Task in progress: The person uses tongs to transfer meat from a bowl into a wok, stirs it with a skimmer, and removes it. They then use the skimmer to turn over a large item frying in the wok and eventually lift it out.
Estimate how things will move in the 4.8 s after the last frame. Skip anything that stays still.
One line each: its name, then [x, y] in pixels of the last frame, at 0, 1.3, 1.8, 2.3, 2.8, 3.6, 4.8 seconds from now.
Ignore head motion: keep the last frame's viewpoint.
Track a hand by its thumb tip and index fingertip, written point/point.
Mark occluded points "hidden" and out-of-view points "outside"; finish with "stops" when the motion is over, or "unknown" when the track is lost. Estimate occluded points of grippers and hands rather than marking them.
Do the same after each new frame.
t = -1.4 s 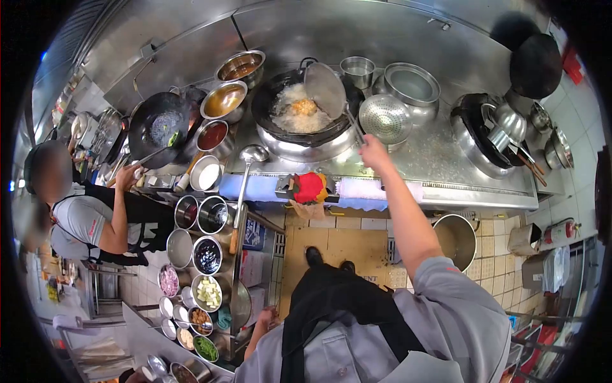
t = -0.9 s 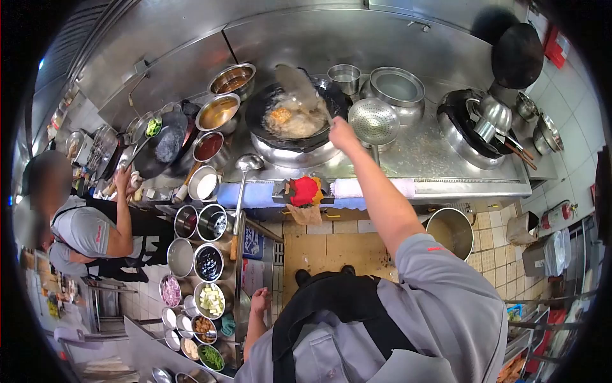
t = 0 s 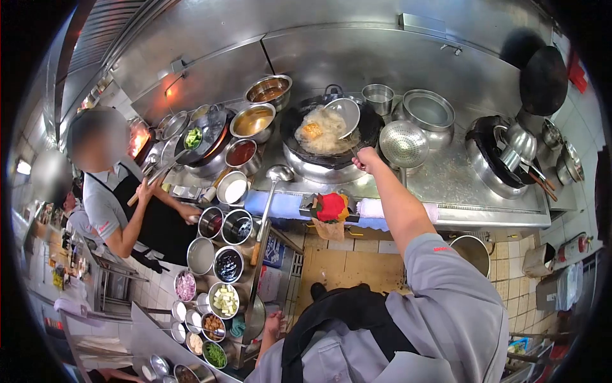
fine mesh skimmer: [341, 118] [432, 119] [367, 104] [353, 140] [367, 130] [396, 95] [380, 100]
left hand: [281, 311]/[281, 313] [294, 294]/[294, 295] [291, 301]/[292, 301] [291, 305]/[291, 305] [294, 302]/[295, 303] [294, 300]/[296, 301] [291, 308]/[292, 309]
right hand: [358, 155]/[356, 154] [442, 175]/[443, 170] [369, 145]/[368, 144] [333, 154]/[333, 152] [390, 164]/[387, 163] [422, 159]/[420, 154] [411, 149]/[412, 146]

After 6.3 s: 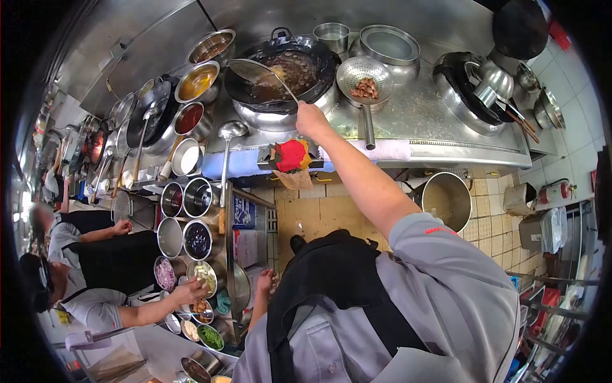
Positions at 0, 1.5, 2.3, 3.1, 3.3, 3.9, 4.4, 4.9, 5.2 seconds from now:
fine mesh skimmer: [251, 71] [288, 53] [290, 48] [303, 41] [295, 44] [301, 33] [310, 35] [314, 41] [310, 34]
right hand: [302, 116]/[303, 111] [345, 85]/[338, 77] [335, 86]/[333, 79] [333, 86]/[332, 79] [328, 81]/[323, 81] [332, 76]/[328, 74] [334, 79]/[333, 78] stops

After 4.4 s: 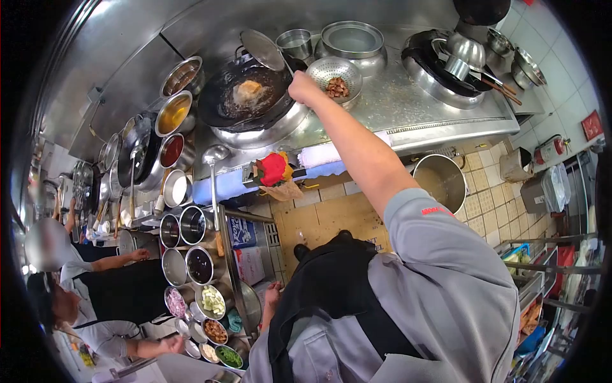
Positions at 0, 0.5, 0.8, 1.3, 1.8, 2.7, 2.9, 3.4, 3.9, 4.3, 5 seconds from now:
fine mesh skimmer: [263, 50] [268, 55] [262, 49] [268, 53] [267, 59] [264, 62] [254, 51] [237, 69] [211, 93] [220, 95] [235, 80]
right hand: [295, 87]/[294, 86] [298, 86]/[294, 86] [297, 87]/[292, 87] [296, 84]/[296, 90] [298, 85]/[296, 84] [294, 84]/[297, 84] [294, 78]/[294, 77] [291, 92]/[282, 87] [268, 122]/[264, 116] [269, 130]/[270, 120] [284, 97]/[282, 91]

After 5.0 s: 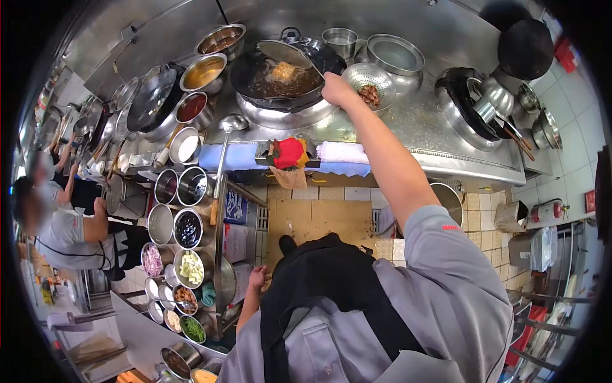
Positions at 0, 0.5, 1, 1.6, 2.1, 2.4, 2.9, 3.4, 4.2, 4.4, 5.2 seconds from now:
fine mesh skimmer: [284, 55] [304, 38] [292, 39] [300, 36] [298, 38] [296, 47] [299, 46] [389, 30] [414, 37] [399, 25] [403, 51]
perforated steel strainer ladle: [368, 87] [368, 87] [368, 87] [368, 87] [368, 87] [368, 87] [368, 87] [368, 87] [370, 83] [370, 84] [383, 96]
small fried meat pieces: [368, 95] [368, 95] [368, 95] [368, 95] [368, 95] [368, 95] [368, 95] [368, 95] [370, 89] [370, 90] [386, 91]
left hand: [266, 266]/[266, 266] [266, 265]/[267, 265] [268, 267]/[268, 268] [267, 266]/[268, 266] [267, 268]/[267, 268] [266, 265]/[267, 265] [266, 266]/[268, 265] [277, 260]/[279, 261] [372, 130]/[377, 136] [375, 118]/[374, 121] [372, 148]/[370, 150]
right hand: [327, 86]/[325, 81] [342, 82]/[338, 75] [334, 80]/[330, 71] [338, 76]/[333, 72] [338, 78]/[334, 72] [336, 81]/[333, 73] [338, 80]/[335, 72] [415, 95]/[419, 85] [433, 111]/[437, 104] [428, 97]/[431, 88] [418, 127]/[421, 118]

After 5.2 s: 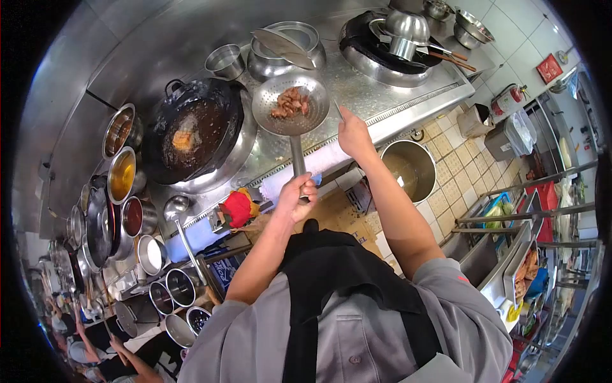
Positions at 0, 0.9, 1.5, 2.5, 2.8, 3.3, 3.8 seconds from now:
fine mesh skimmer: [284, 49] [363, 111] [528, 262] [509, 229] [463, 173] [377, 81] [188, 108]
perforated steel strainer ladle: [291, 105] [271, 73] [280, 100] [270, 91] stops
small fried meat pieces: [291, 102] [376, 111] [539, 268] hidden hidden hidden hidden
left hand: [308, 174]/[308, 177] [295, 161]/[292, 158] [300, 144]/[309, 144] [305, 217]/[291, 212] [304, 210]/[285, 205] [324, 220]/[323, 218] [271, 297]/[272, 295]
right hand: [343, 124]/[343, 110] [404, 200]/[401, 198] [481, 339]/[485, 331] [479, 329]/[480, 318] [480, 280]/[479, 270] [447, 201]/[442, 188] [259, 135]/[254, 135]

